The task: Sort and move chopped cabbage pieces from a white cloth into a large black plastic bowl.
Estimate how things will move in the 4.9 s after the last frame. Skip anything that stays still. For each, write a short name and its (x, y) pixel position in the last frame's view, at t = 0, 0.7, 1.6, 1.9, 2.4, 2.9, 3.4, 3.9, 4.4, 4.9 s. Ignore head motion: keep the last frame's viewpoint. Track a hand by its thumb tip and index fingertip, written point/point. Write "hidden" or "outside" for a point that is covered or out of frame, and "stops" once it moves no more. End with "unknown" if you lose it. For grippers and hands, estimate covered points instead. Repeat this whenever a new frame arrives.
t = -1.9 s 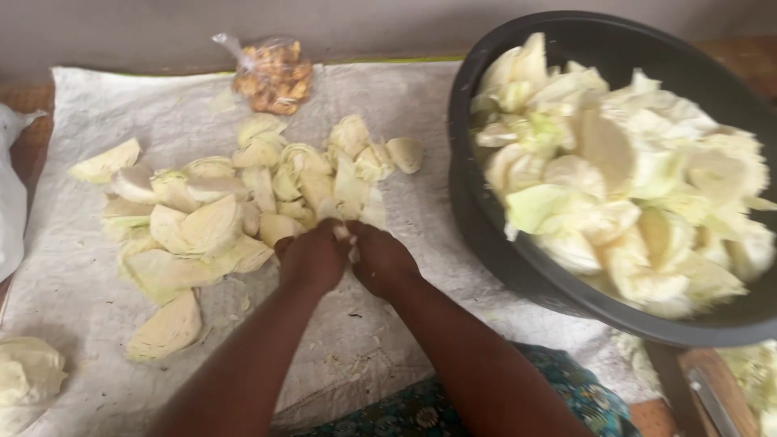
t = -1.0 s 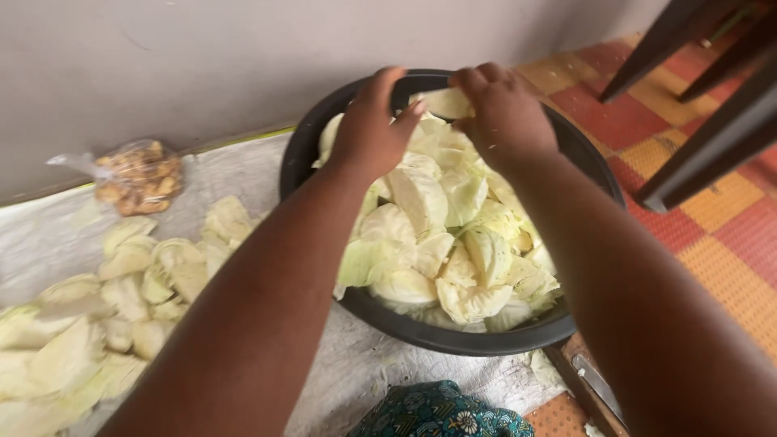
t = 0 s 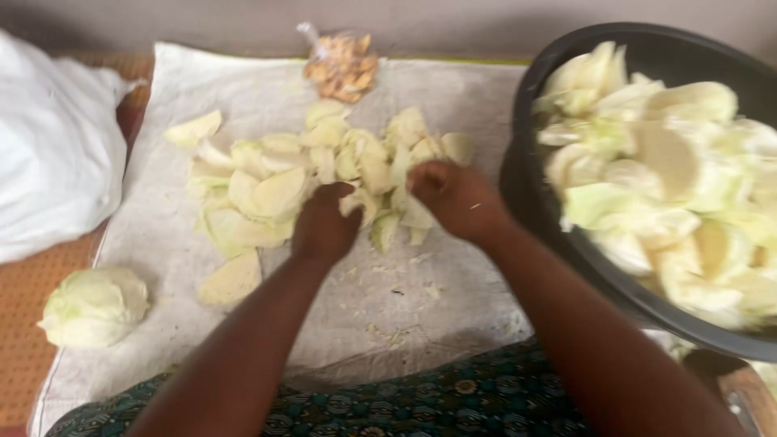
pale cabbage chunk: (356, 204) (360, 207) outside (775, 248) hidden hidden hidden hidden hidden hidden
bunch of cabbage slices and leaves: hidden hidden (364, 209) (364, 209) (364, 209) (364, 209) (365, 236) (326, 257) (334, 228) (314, 216)
left hand: (358, 208)/(347, 185) (352, 224)/(348, 186) (774, 273)/outside (773, 308)/outside (338, 200)/(327, 168) (330, 252)/(329, 226) (336, 252)/(332, 235) (308, 208)/(325, 218) (321, 199)/(313, 201) (302, 194)/(283, 196)
right hand: (413, 185)/(415, 180) (385, 243)/(399, 219) outside outside (689, 227)/(694, 217) (368, 219)/(374, 198) (355, 260)/(358, 211) (302, 290)/(321, 230) (409, 220)/(430, 191) (362, 235)/(368, 220)

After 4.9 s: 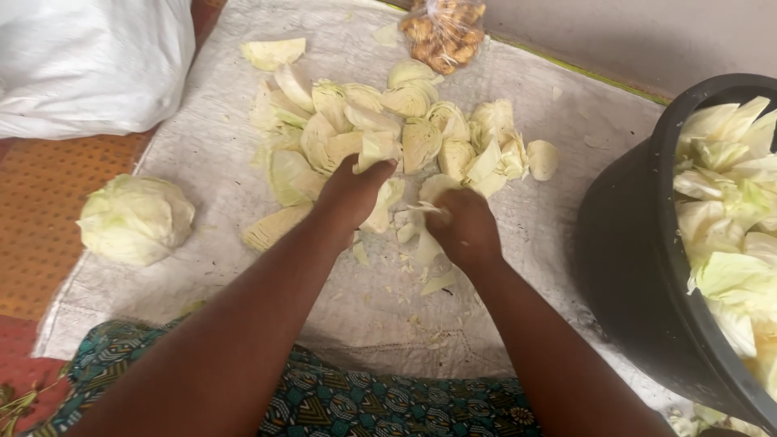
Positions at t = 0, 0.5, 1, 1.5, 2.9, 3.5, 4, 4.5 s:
bunch of cabbage slices and leaves: (381, 188) (375, 181) (585, 136) (738, 123) hidden hidden hidden hidden
large cabbage wedge: (274, 227) (274, 227) (274, 227) hidden (287, 258) (422, 281) (418, 260) outside
white cabbage piece: hidden hidden hidden hidden hidden (311, 192) (343, 216) (623, 119)
left hand: (390, 163)/(355, 157) (392, 171)/(369, 159) (657, 132)/(599, 134) outside/(735, 121) (283, 164)/(257, 147) (334, 207)/(307, 179) (352, 229)/(327, 197) (629, 135)/(614, 99)
right hand: (427, 221)/(436, 206) (419, 258)/(419, 238) (673, 170)/(672, 164) (756, 151)/outside (299, 293)/(277, 233) (410, 305)/(436, 248) (428, 298)/(444, 255) (759, 139)/outside

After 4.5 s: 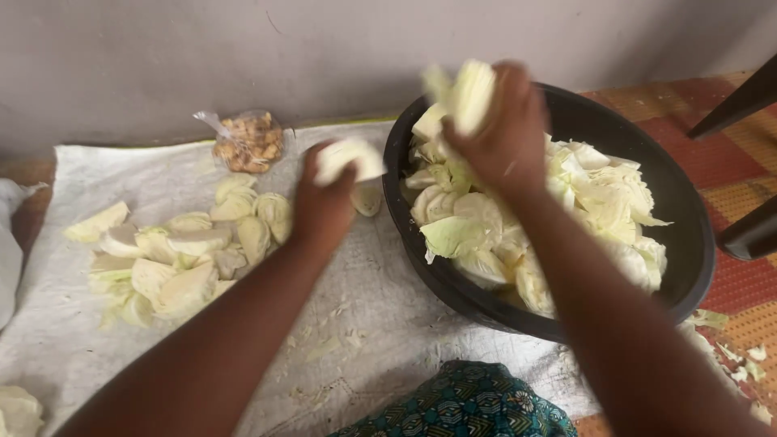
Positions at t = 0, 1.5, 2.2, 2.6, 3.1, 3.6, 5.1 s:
clump of cabbage wedges: hidden (204, 236) (204, 236) (204, 236) (217, 240) (208, 244) (536, 249)
cut cabbage wedge: (188, 289) (188, 289) (188, 289) (188, 289) (188, 289) (196, 322) (665, 249)
left hand: (354, 170)/(337, 146) (136, 270)/(152, 267) (161, 255)/(172, 251) (234, 283)/(227, 285) (122, 261)/(136, 266) (102, 254)/(123, 258) (559, 323)/(597, 252)
right hand: (437, 134)/(486, 84) (260, 339)/(270, 320) (243, 302)/(265, 283) (284, 273)/(288, 276) (231, 291)/(250, 275) (221, 338)/(206, 299) (640, 229)/(656, 211)

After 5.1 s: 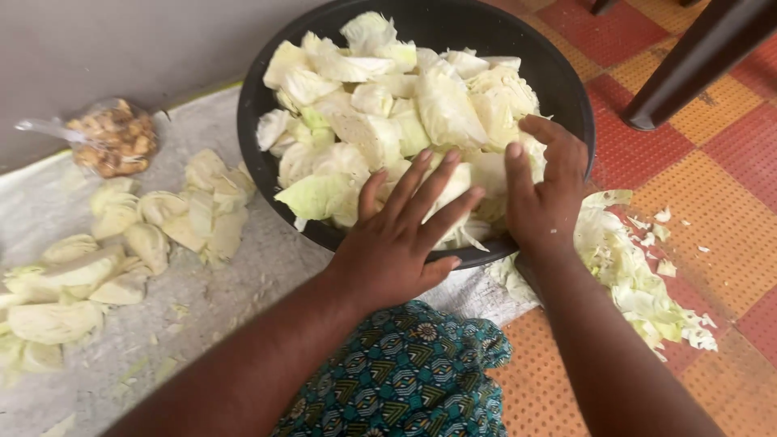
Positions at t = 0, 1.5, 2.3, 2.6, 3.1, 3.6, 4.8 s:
bunch of loose cabbage leaves: (218, 231) (202, 216) (177, 331) (152, 361) (151, 298) (324, 115) hidden
small cabbage scraps: hidden hidden hidden hidden hidden (157, 345) (231, 302)
left hand: (453, 259)/(468, 182) (191, 246)/(185, 196) (165, 368)/(118, 324) (164, 394)/(142, 334) (151, 341)/(98, 295) (41, 338)/(5, 319) (107, 352)/(100, 336)
right hand: (508, 148)/(522, 126) (208, 249)/(231, 190) (206, 324)/(220, 295) (153, 356)/(160, 324) (159, 301)/(166, 269) (309, 136)/(319, 120) (247, 310)/(246, 296)

